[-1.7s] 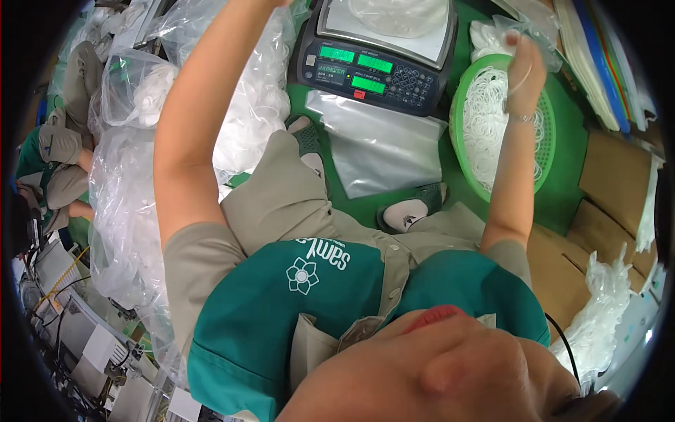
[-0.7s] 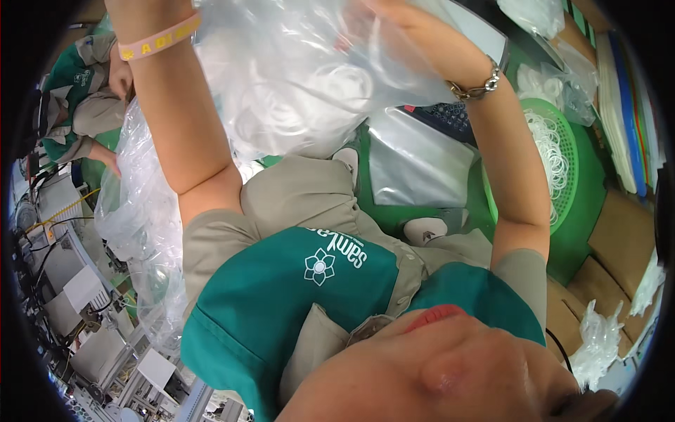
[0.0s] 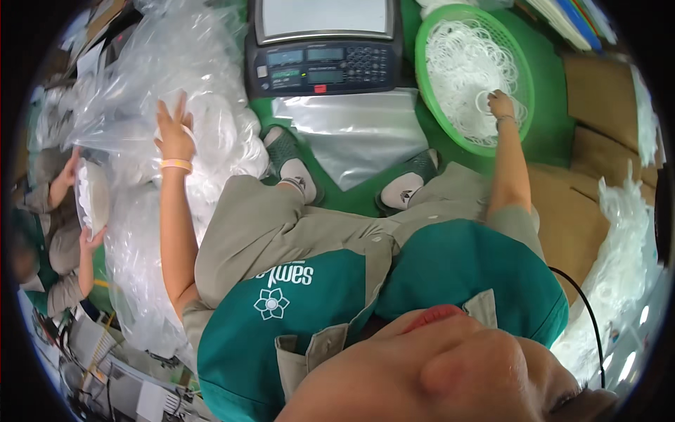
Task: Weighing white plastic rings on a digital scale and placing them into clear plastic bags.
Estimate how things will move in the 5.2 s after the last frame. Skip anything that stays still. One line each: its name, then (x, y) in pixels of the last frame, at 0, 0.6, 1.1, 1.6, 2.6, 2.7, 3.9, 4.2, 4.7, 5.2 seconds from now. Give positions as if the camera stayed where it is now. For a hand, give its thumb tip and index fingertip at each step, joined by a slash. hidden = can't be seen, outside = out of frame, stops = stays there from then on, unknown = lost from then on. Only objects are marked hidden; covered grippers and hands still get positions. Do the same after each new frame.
clear plastic bag: (353, 132) (343, 126) (352, 118) (445, 108) (404, 200) (407, 198) (406, 118) (403, 149) (402, 160) (399, 124)
wide flat white ring: (189, 137) (228, 115) (255, 114) (288, 83) (363, 123) (363, 121) hidden hidden hidden hidden
left hand: (181, 121)/(174, 102) (242, 90)/(249, 84) (279, 94)/(281, 89) (333, 68)/(319, 72) (368, 112)/(361, 111) (362, 110)/(359, 108) (374, 126)/(340, 113) (353, 121)/(341, 119) (331, 158)/(351, 149) (330, 109)/(346, 95)
right hand: (490, 96)/(492, 94) (377, 135)/(367, 123) (399, 79)/(386, 86) (521, 67)/(485, 47) (403, 119)/(405, 123) (401, 119)/(402, 122) (384, 99)/(364, 56) (415, 154)/(400, 113) (437, 105)/(430, 90) (464, 71)/(494, 62)

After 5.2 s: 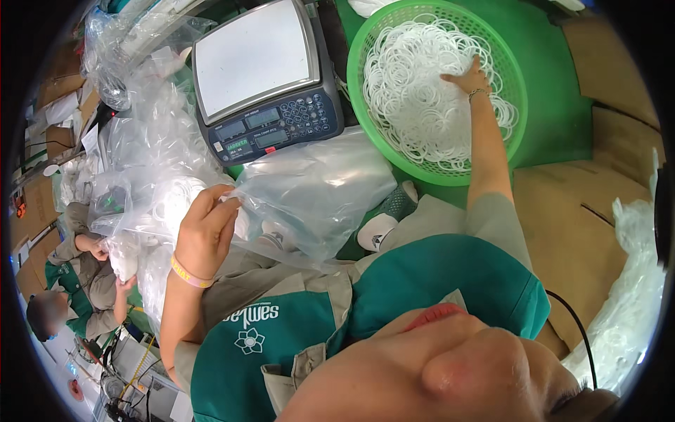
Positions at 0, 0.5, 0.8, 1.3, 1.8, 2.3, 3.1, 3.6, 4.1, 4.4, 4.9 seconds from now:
clear plastic bag: (311, 200) (309, 208) (303, 219) (301, 188) (320, 180) (316, 190) (313, 187) (315, 188) (316, 186) (311, 182) (307, 175)
handful of white rings: hidden (384, 68) (396, 65) (506, 65) (298, 175) (309, 191) (310, 178) (308, 182) (311, 180) (307, 186) (309, 188)
small bunch of white rings: hidden hidden hidden hidden hidden hidden hidden hidden (456, 87) (461, 81) (468, 80)
left hand: (229, 217)/(237, 202) (230, 218)/(238, 197) (224, 221)/(230, 202) (224, 209)/(223, 184) (268, 249)/(261, 164) (246, 251)/(256, 176) (238, 243)/(252, 172) (236, 247)/(255, 182) (234, 237)/(268, 197) (232, 239)/(262, 204) (229, 216)/(244, 185)
right hand: (439, 78)/(474, 57) (375, 95)/(395, 74) (402, 83)/(409, 65) (506, 76)/(512, 62) (316, 221)/(301, 177) (414, 70)/(407, 58) (452, 97)/(452, 84) (479, 69)/(479, 64) (462, 89)/(468, 89) (471, 83)/(472, 79) (482, 82)/(482, 83)

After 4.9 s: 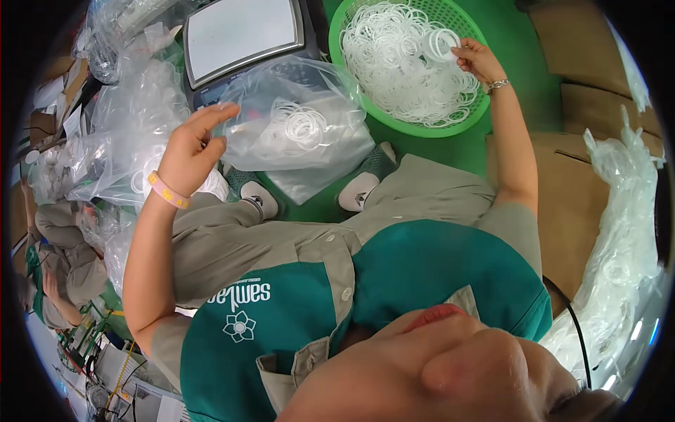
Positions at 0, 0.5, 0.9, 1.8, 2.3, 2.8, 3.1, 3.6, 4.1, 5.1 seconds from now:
clear plastic bag: (293, 118) (303, 106) (303, 106) (303, 106) (303, 106) (303, 106) (303, 106) (303, 106) (303, 96) (291, 104)
wide flat white ring: hidden hidden hidden (419, 39) (154, 99) (215, 80) (223, 83) (227, 80) (230, 69) (224, 80)
handful of white rings: (295, 127) (303, 115) (303, 115) (303, 115) (303, 115) (303, 115) (303, 115) (303, 115) (299, 113) (290, 117)
small bunch of white rings: (441, 45) (407, 67) (412, 42) (405, 20) hidden hidden hidden hidden hidden hidden
handful of white rings: hidden hidden hidden hidden hidden hidden hidden hidden (417, 61) (441, 40)
left hand: (217, 141)/(236, 110) (288, 133)/(313, 94) (382, 64)/(391, 55) (405, 39)/(398, 44) (170, 90)/(178, 88) (251, 91)/(236, 70) (266, 96)/(240, 72) (256, 106)/(242, 71) (269, 80)/(238, 58) (220, 118)/(239, 83)
right hand: (454, 46)/(454, 48) (421, 63)/(424, 61) (421, 40)/(425, 42) (430, 26)/(424, 29) (432, 84)/(445, 73) (441, 74)/(449, 87) (396, 59)/(412, 66) (366, 78)/(368, 52) (428, 68)/(425, 48) (441, 47)/(444, 41)

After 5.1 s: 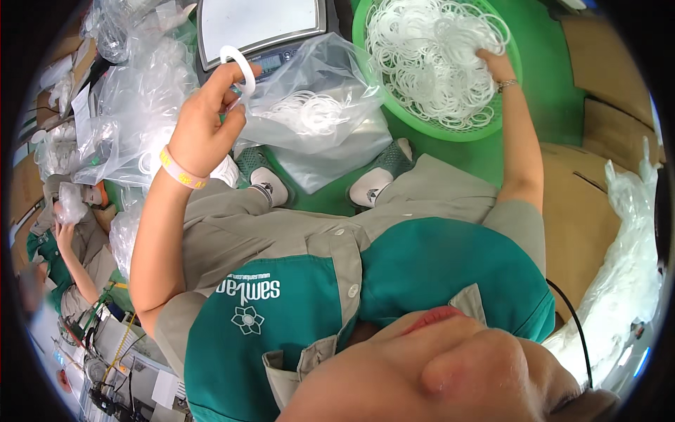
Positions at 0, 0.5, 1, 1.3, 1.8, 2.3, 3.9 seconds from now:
clear plastic bag: (311, 97) (310, 103) (292, 116) (295, 96) (288, 127) (272, 127) outside
wide flat white ring: (238, 70) (253, 100) (244, 72) (229, 79) (214, 135) (154, 117) (114, 14)
handful of white rings: (309, 113) (306, 122) (299, 120) (295, 120) (262, 157) (226, 162) outside
handful of white rings: (475, 40) (507, 50) (308, 83) (294, 115) (239, 170) (183, 180) outside
small filled clear bag: hidden hidden hidden hidden (213, 7) outside outside
left hand: (233, 110)/(255, 73) (229, 115)/(255, 100) (261, 116)/(255, 82) (241, 123)/(243, 75) (206, 190)/(231, 124) (153, 186)/(154, 109) (128, 26)/outside
right hand: (474, 48)/(478, 42) (502, 58)/(499, 48) (311, 119)/(301, 107) (335, 82)/(338, 82) (279, 3)/(279, 10) outside unknown

